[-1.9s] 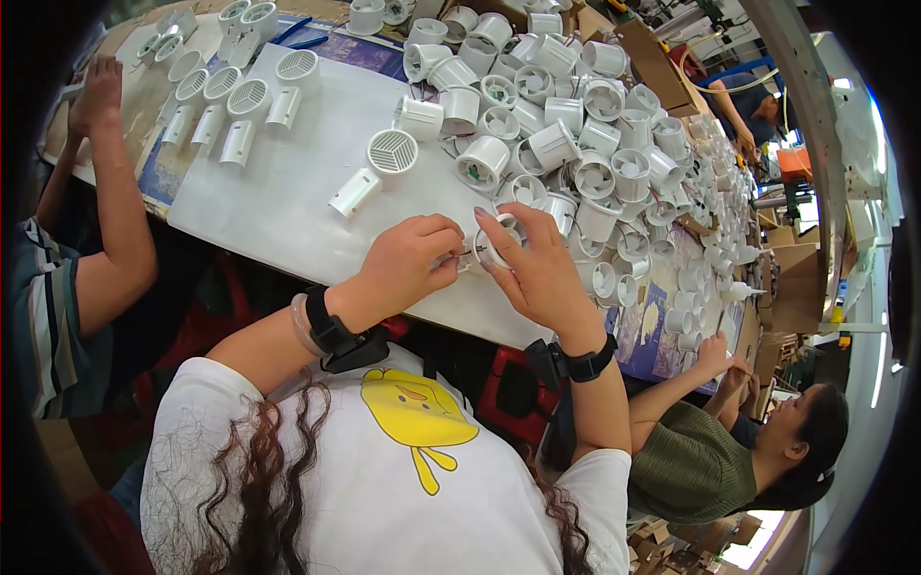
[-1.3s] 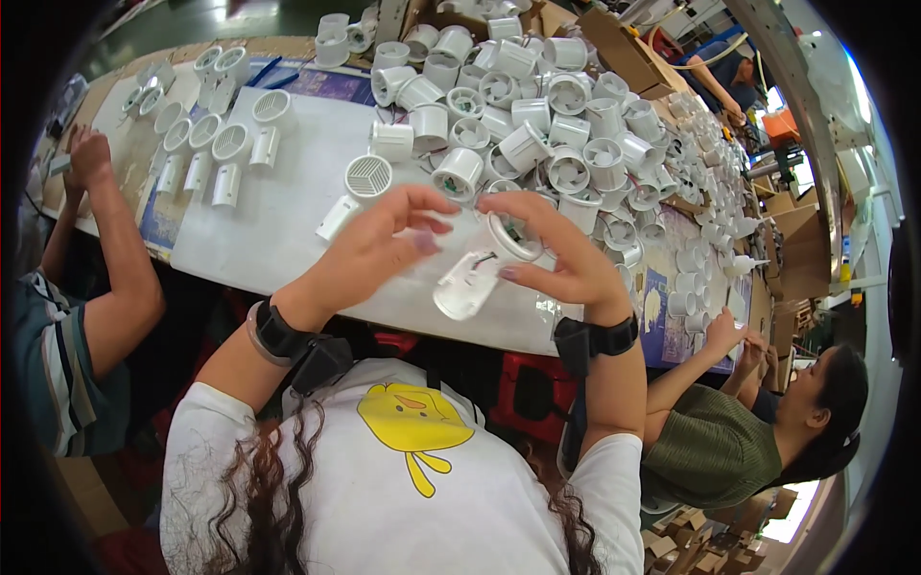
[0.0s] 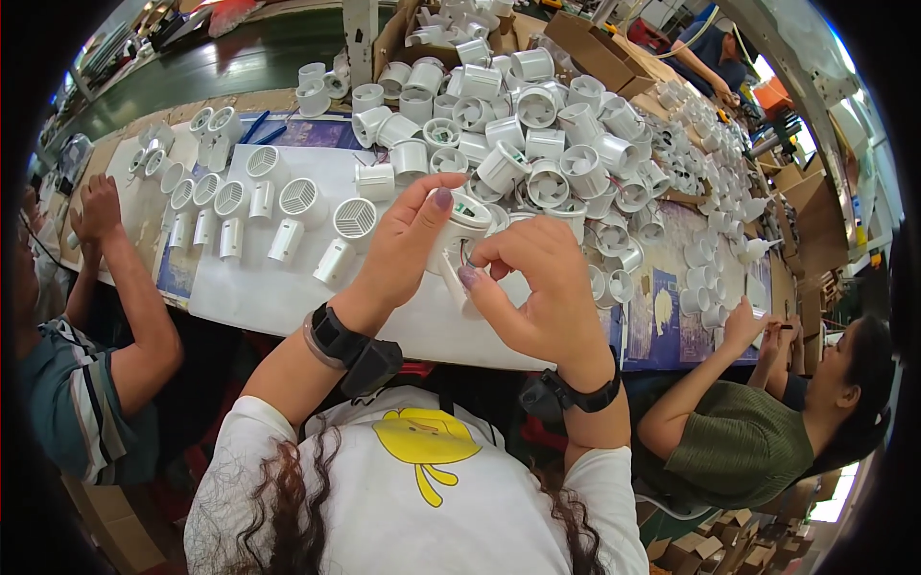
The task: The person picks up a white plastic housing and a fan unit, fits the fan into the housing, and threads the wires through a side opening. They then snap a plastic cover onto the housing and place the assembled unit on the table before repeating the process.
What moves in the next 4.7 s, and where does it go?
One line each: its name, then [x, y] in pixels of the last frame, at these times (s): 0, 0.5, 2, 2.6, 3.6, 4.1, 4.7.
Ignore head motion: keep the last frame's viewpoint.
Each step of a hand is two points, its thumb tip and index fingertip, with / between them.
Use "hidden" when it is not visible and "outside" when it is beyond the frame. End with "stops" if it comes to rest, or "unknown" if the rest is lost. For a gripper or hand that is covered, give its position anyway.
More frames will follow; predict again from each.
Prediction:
white plastic fan housing with handle: [455, 247] [458, 260] [453, 283] [450, 281] [429, 239] [433, 243] [484, 245]
white cylindrical fan unit with wires: [465, 214] [463, 218] hidden hidden [450, 228] [453, 233] [476, 225]
left hand: [441, 192]/[463, 179] [432, 195]/[465, 197] [477, 317]/[471, 254] [474, 303]/[457, 237] [430, 245]/[436, 191] [427, 248]/[440, 193] [476, 263]/[450, 177]
right hand: [480, 283]/[491, 270] [493, 245]/[487, 239] [471, 264]/[468, 257] [482, 256]/[461, 236] [422, 292]/[476, 203] [461, 260]/[468, 222] [465, 277]/[491, 189]

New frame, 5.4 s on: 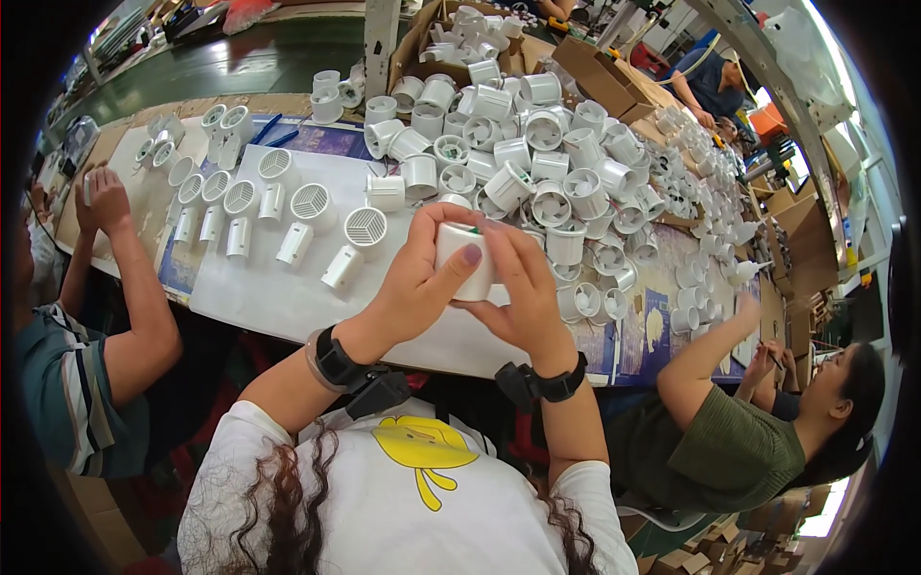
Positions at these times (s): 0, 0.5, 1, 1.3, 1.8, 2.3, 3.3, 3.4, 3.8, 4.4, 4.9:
white plastic fan housing with handle: [463, 263] [461, 266] [450, 266] [491, 275] [370, 163] [265, 79] [234, 111] [229, 112] [232, 108] [228, 119] [228, 119]
white cylindrical fan unit with wires: [465, 244] [465, 248] [453, 250] [492, 254] [362, 143] [251, 55] [237, 105] [230, 108] [234, 103] [228, 108] [228, 108]
white plastic fan housing with handle: hidden hidden hidden hidden [303, 166] [303, 166] [303, 166] [303, 166] [303, 166] [318, 143] [399, 236]
left hand: [474, 250]/[468, 219] [420, 241]/[452, 210] [446, 264]/[440, 217] [486, 319]/[479, 224] [341, 160]/[390, 146] [202, 62]/[279, 39] [255, 112]/[233, 123] [250, 116]/[223, 120] [254, 111]/[219, 102] [323, 148]/[312, 118] [344, 196]/[403, 199]
right hand: [451, 305]/[488, 227] [441, 302]/[483, 230] [449, 296]/[477, 230] [486, 311]/[508, 235] [542, 296]/[555, 221] [529, 265]/[528, 221] [513, 273]/[502, 267] [509, 273]/[498, 266] [498, 287]/[486, 280] [500, 310]/[491, 300] [509, 180]/[522, 161]

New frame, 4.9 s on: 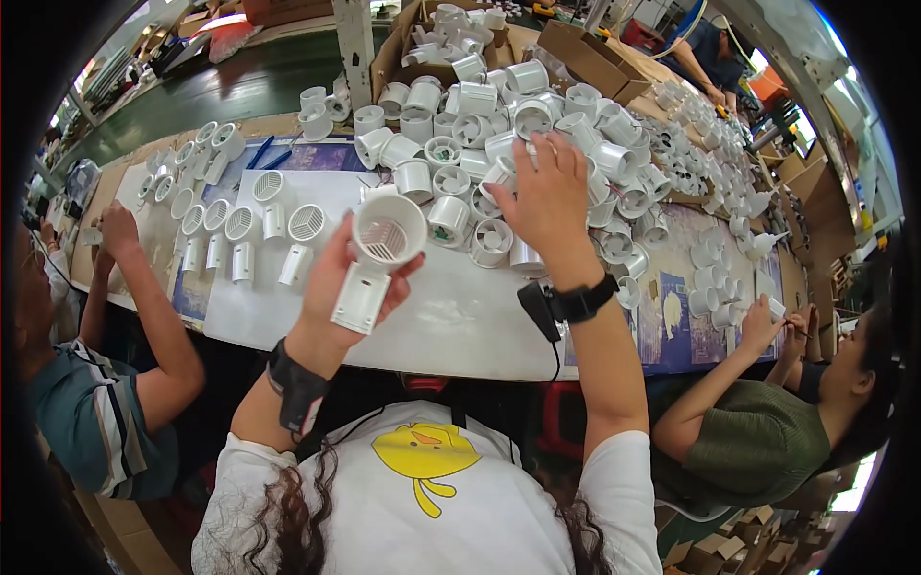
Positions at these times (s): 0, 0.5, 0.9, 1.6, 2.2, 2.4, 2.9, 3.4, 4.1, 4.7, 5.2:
white plastic fan housing with handle: [381, 249] [407, 262] [391, 262] [429, 283] [425, 260] [431, 264] [432, 266] [433, 264] stops
white cylindrical fan unit with wires: [499, 180] [476, 198] [477, 220] [484, 261] [444, 303] [454, 302] stops
left hand: [339, 211]/[396, 208] [382, 207]/[447, 213] [373, 208]/[446, 216] [403, 241]/[457, 253] [427, 294]/[413, 229] [427, 302]/[416, 231] [411, 288]/[417, 244] [410, 289]/[419, 245] [421, 281]/[426, 234] [420, 278]/[422, 229] [419, 287]/[423, 230]
right hand: [506, 176]/[516, 156] [487, 189]/[502, 189] [510, 236]/[515, 173] [489, 255]/[490, 241] [458, 291]/[449, 283] [448, 288]/[440, 280] [434, 293]/[432, 279] [437, 289]/[432, 281] [442, 296]/[434, 278] [450, 287]/[448, 277] [449, 288]/[443, 284]

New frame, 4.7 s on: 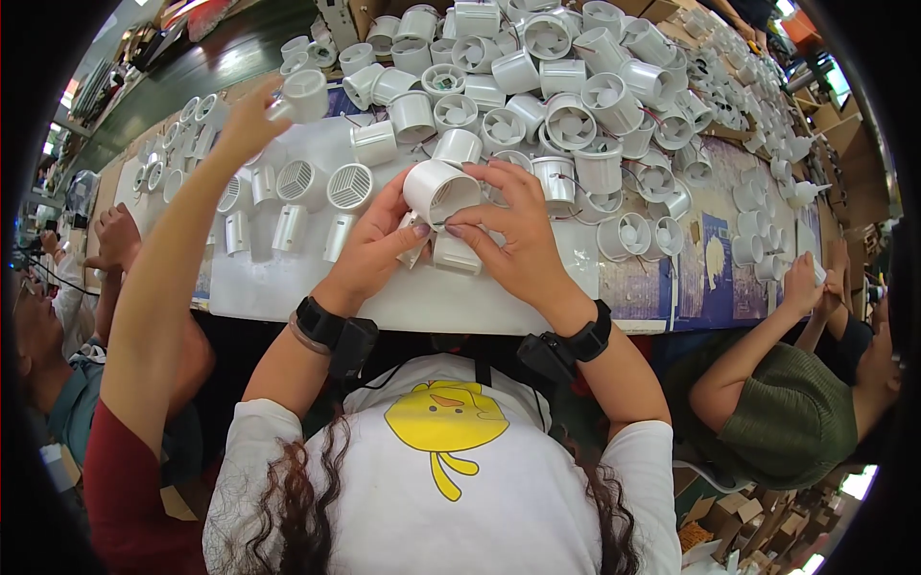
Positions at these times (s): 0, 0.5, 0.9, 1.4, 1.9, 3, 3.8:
white plastic fan housing with handle: [436, 201] [433, 205] [430, 207] [435, 207] [434, 205] [448, 219] [469, 202]
white cylindrical fan unit with wires: [458, 252] [458, 252] [458, 252] [458, 252] [458, 252] [472, 190] [489, 183]
left hand: [423, 226]/[424, 169] [423, 236]/[424, 169] [424, 231]/[428, 175] [425, 231]/[431, 177] [425, 229]/[429, 176] [438, 216]/[474, 177] [465, 222]/[458, 188]
right hand: [460, 233]/[457, 221] [458, 234]/[450, 231] [453, 248]/[453, 239] [449, 247]/[445, 232] [445, 241]/[444, 230] [507, 219]/[443, 160] [507, 223]/[461, 145]

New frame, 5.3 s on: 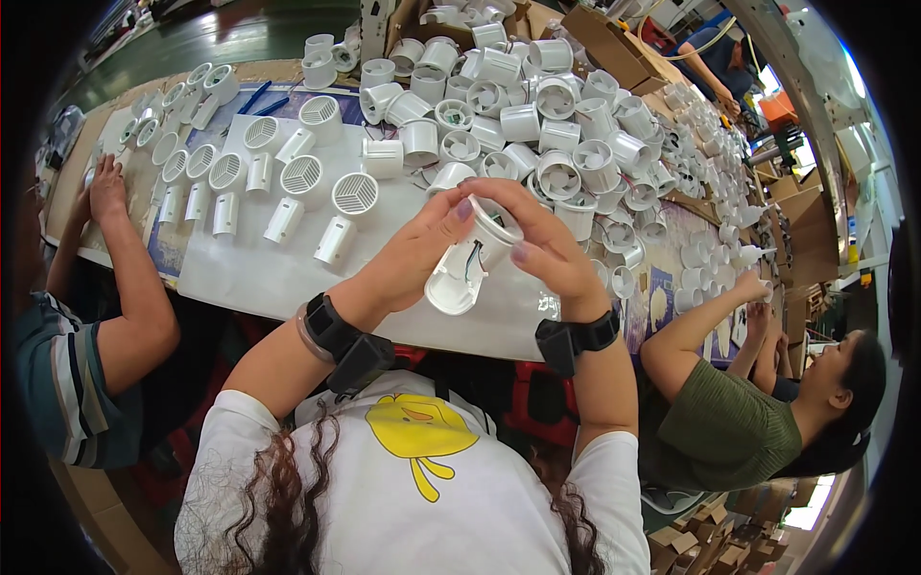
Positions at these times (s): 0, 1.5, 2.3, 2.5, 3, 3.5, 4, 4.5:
white plastic fan housing with handle: [468, 259] [441, 221] [453, 256] [453, 264] [457, 267] [451, 270] [447, 253] [453, 250]
white cylindrical fan unit with wires: [492, 223] [441, 191] [446, 234] hidden hidden hidden hidden hidden
left hand: [461, 200]/[485, 193] [450, 207]/[436, 170] [457, 288]/[466, 216] [457, 292]/[466, 230] [460, 288]/[476, 235] [458, 292]/[468, 224] [469, 286]/[466, 210] [478, 262]/[467, 204]
right hand: [505, 260]/[469, 198] [478, 233]/[486, 220] [495, 220]/[496, 214] [493, 218]/[493, 210] [490, 252]/[498, 255] [484, 232]/[495, 238] [487, 236]/[479, 219] [493, 234]/[477, 214]

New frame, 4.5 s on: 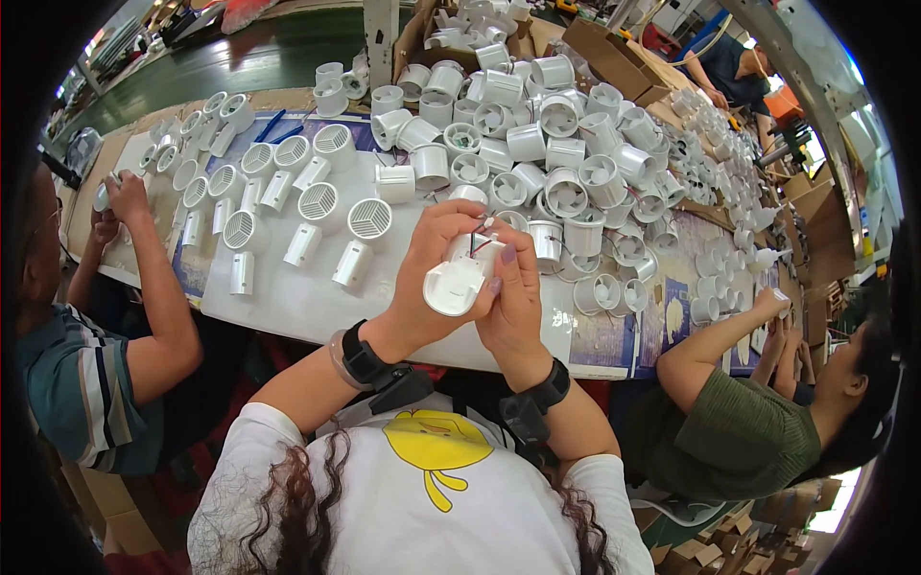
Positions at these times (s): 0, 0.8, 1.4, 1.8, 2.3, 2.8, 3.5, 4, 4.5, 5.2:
white plastic fan housing with handle: [463, 270] [476, 280] [468, 276] [467, 273] [473, 284] [471, 285] [444, 256] [447, 226] [460, 208] [485, 233]
white cylindrical fan unit with wires: hidden hidden hidden [475, 251] hidden hidden [465, 245] [465, 216] [466, 190] [489, 215]
left hand: [489, 282]/[474, 226] [494, 289]/[483, 231] [485, 297]/[478, 234] [483, 293]/[467, 209] [489, 301]/[465, 199] [486, 303]/[475, 214] [472, 271]/[462, 208] [454, 221]/[447, 174] [429, 189]/[464, 167] [449, 199]/[469, 187]
right hand: [501, 254]/[485, 236] [491, 242]/[483, 233] [493, 254]/[493, 242] [510, 235]/[491, 225] [490, 258]/[463, 248] [486, 252]/[461, 248] [488, 239]/[471, 216] [475, 232]/[488, 189] [467, 234]/[499, 170] [484, 228]/[496, 187]

